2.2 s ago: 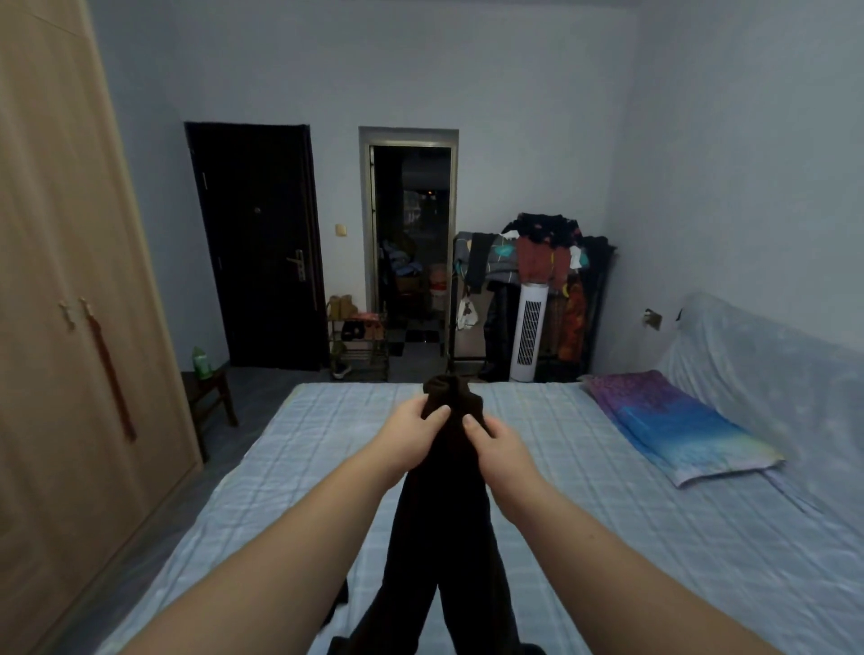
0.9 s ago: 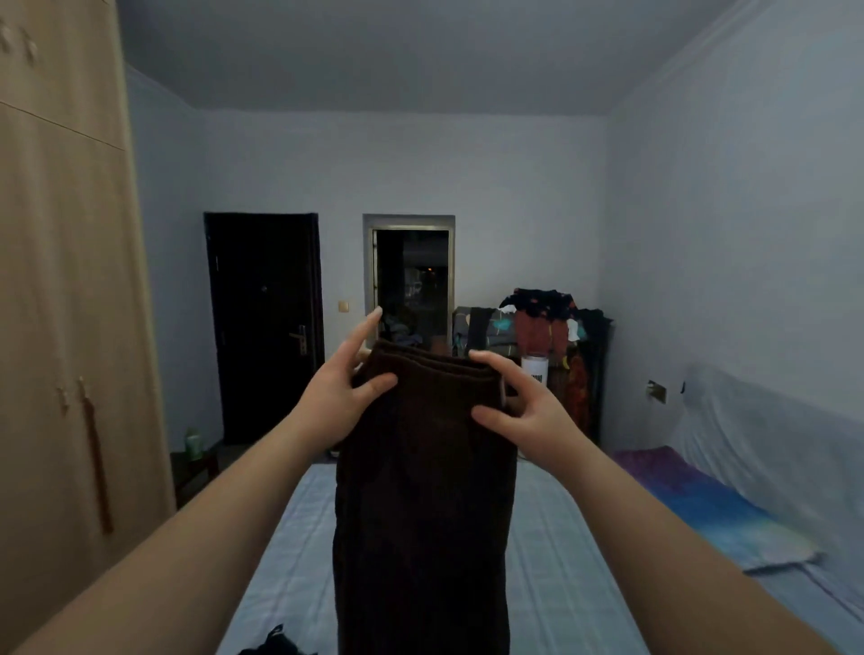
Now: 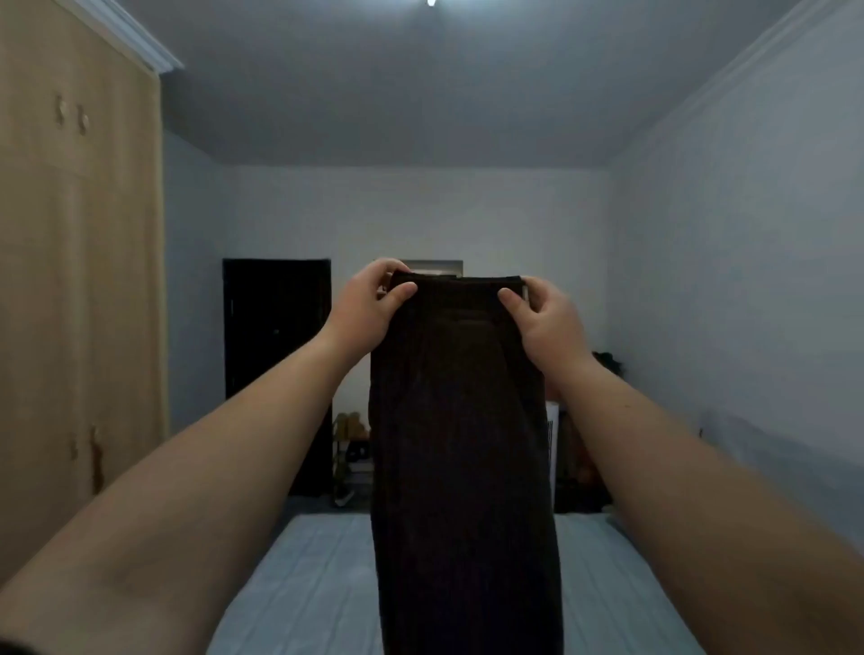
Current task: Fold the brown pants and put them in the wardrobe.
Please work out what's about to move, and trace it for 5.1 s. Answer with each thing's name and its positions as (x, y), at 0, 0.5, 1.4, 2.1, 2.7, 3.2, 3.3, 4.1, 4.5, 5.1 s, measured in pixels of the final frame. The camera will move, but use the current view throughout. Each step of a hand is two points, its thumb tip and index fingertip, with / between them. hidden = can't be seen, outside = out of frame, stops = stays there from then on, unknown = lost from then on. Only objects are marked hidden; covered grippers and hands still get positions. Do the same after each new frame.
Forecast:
brown pants: (463, 479) (483, 422) (456, 380) outside outside outside outside outside outside outside
left hand: (413, 284)/(412, 277) (418, 228)/(417, 225) (426, 251)/(423, 248) outside unknown
right hand: (499, 291)/(501, 289) (521, 232)/(523, 233) (496, 266)/(496, 262) outside unknown

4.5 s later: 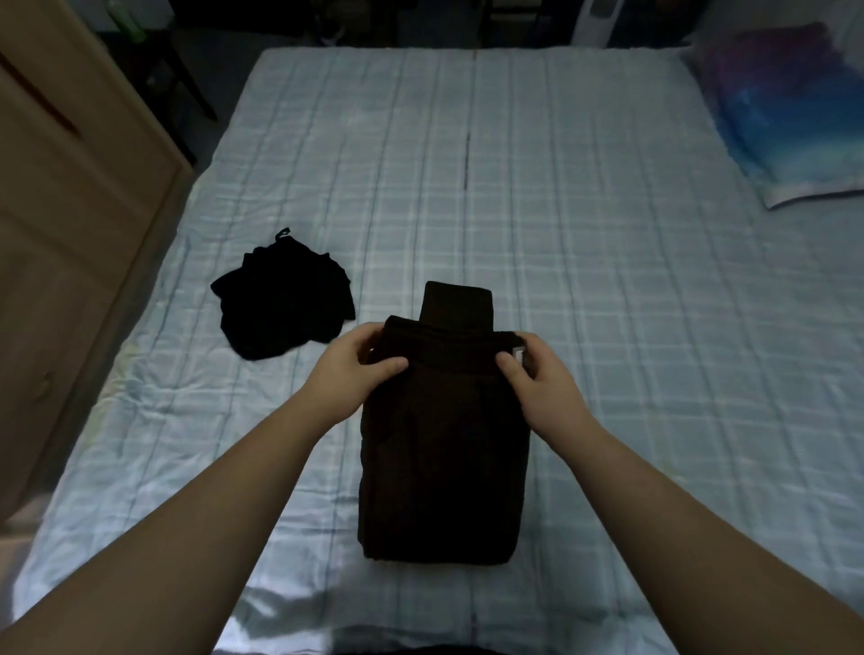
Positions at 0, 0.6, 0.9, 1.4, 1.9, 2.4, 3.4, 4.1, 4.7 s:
brown pants: (444, 439) (450, 381) (451, 378) (450, 399) (450, 399) (450, 399) (449, 392) (449, 400) (444, 403)
left hand: (405, 360)/(402, 330) (425, 285)/(416, 274) (427, 296)/(421, 276) (450, 323)/(449, 299) (450, 319)/(446, 293) (429, 445)/(427, 411) (408, 520)/(421, 480) (389, 501)/(411, 448) (389, 459)/(403, 419)
right hand: (498, 351)/(495, 339) (489, 302)/(493, 288) (493, 297)/(499, 287) (459, 321)/(466, 298) (460, 320)/(469, 295) (452, 446)/(461, 415) (463, 525)/(457, 482) (493, 517)/(469, 449) (499, 482)/(479, 429)

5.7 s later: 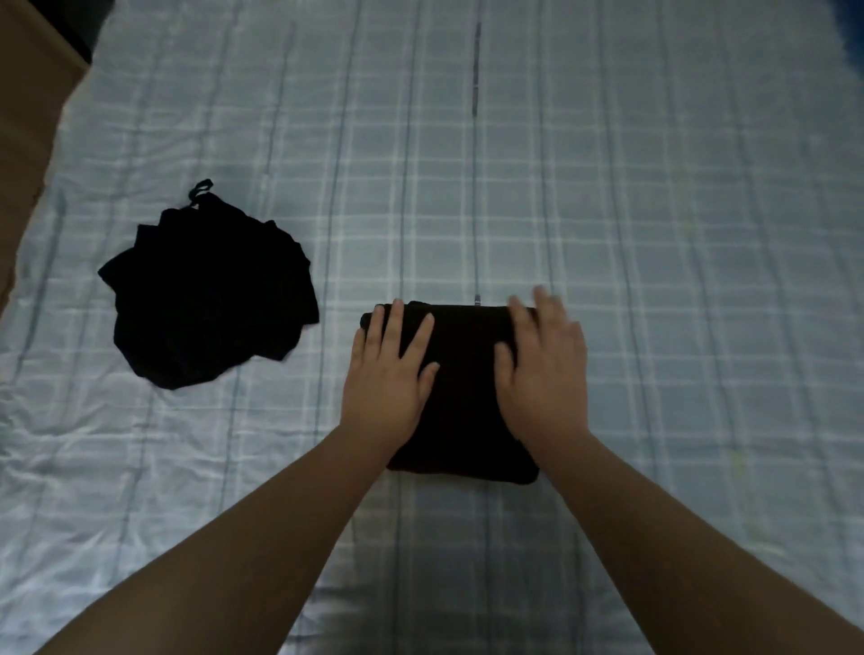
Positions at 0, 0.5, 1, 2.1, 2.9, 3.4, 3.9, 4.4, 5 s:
brown pants: (462, 392) (452, 390) (452, 390) (454, 397) (380, 545) hidden hidden hidden hidden
left hand: (430, 363)/(423, 321) (444, 370)/(437, 325) (437, 369)/(437, 322) (397, 361)/(365, 326) (285, 539)/(278, 489) unknown
right hand: (502, 343)/(519, 301) (464, 373)/(479, 328) (461, 370)/(474, 326) (500, 397)/(539, 360) (443, 536)/(448, 480) unknown

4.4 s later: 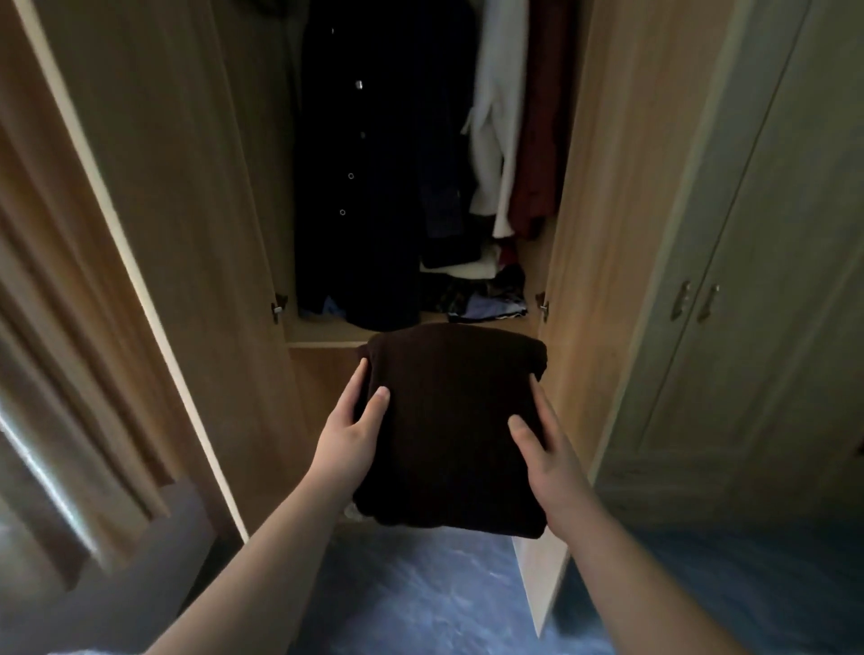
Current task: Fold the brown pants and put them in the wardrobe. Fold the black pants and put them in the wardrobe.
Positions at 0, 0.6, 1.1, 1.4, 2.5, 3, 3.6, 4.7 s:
brown pants: (451, 429) (460, 332) (481, 287) (481, 304) (489, 301) (489, 301) (489, 301) hidden
left hand: (383, 384)/(365, 356) (426, 304)/(414, 293) (453, 270)/(446, 263) (458, 293)/(447, 286) (486, 292)/(484, 282) (472, 298)/(473, 280) (502, 373)/(506, 349) outside
right hand: (513, 409)/(528, 369) (494, 321)/(508, 301) (508, 279)/(518, 268) (505, 292)/(513, 282) (496, 295)/(496, 284) (492, 295)/(497, 281) (538, 394)/(555, 374) outside

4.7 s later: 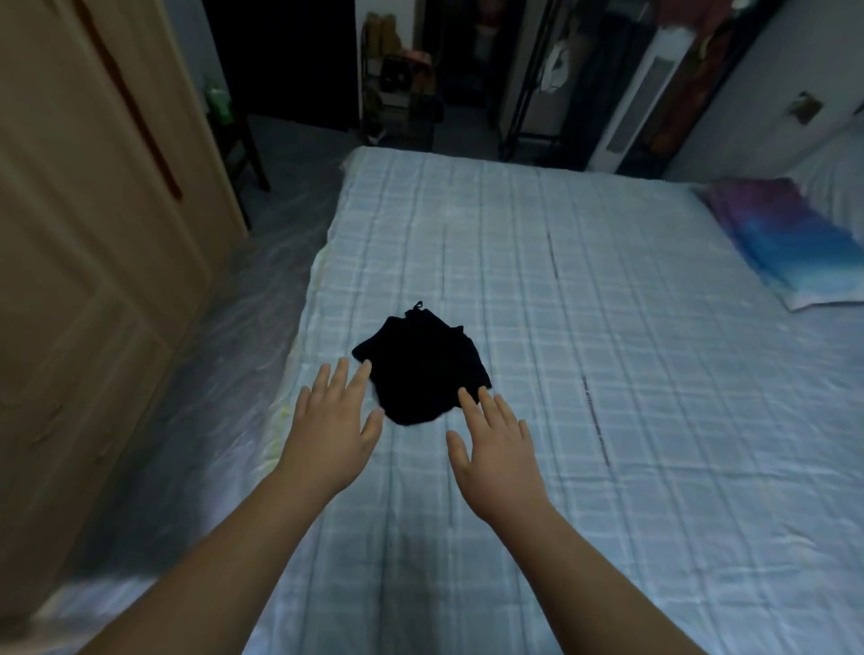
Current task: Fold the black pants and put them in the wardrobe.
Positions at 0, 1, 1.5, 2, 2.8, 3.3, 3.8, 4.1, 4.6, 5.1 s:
black pants: (421, 366) (421, 384) (419, 383) (446, 440) (691, 540) (777, 544) (753, 557) (757, 561) (752, 543) (706, 534)
left hand: (378, 404)/(361, 357) (429, 323)/(422, 300) (437, 340)/(437, 326) (455, 399)/(476, 366) (753, 529)/(851, 506) (819, 453)/outside (761, 496)/(753, 356) (861, 427)/(732, 364) (726, 440)/(765, 363) (660, 398)/(679, 397)
right hand: (454, 428)/(467, 383) (457, 333)/(465, 318) (460, 362)/(454, 355) (494, 408)/(486, 406) (813, 521)/(762, 450) outside outside outside outside outside

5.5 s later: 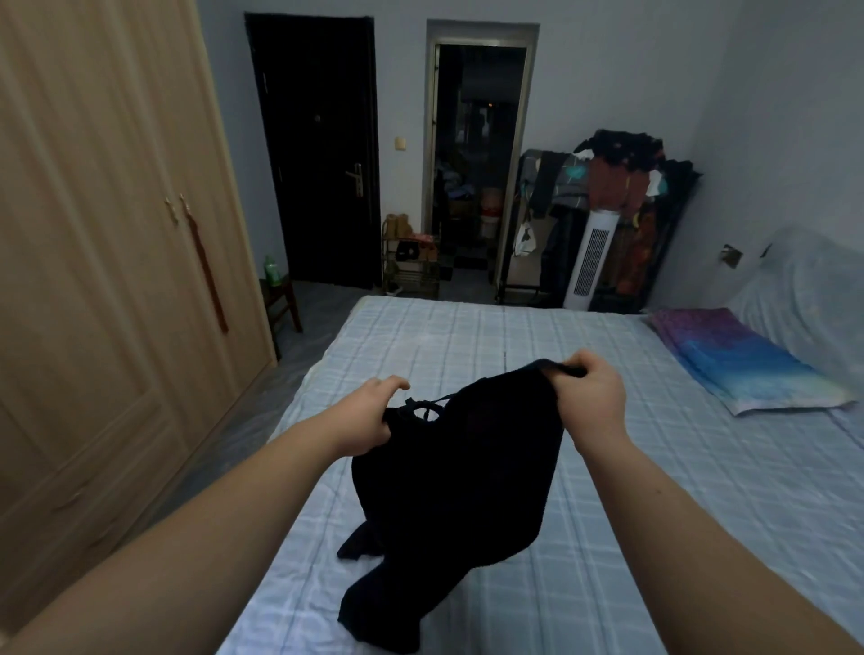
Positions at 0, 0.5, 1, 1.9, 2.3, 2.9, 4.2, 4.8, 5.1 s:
black pants: (450, 489) (451, 494) (433, 480) (437, 452) (438, 368) (492, 304) (477, 421) (477, 454) (443, 463)
left hand: (384, 425)/(406, 392) (338, 424)/(336, 409) (350, 369)/(352, 355) (358, 326)/(362, 311) (347, 190)/(343, 182) (338, 57)/(349, 59) (460, 301)/(473, 292) (472, 358)/(477, 333) (429, 355)/(438, 337)
right hand: (549, 368)/(560, 383) (569, 388)/(574, 384) (567, 386)/(559, 384) (578, 409)/(560, 369) (592, 293)/(588, 271) (711, 103)/(700, 100) (515, 311)/(511, 301) (519, 348)/(475, 349) (549, 364)/(533, 343)

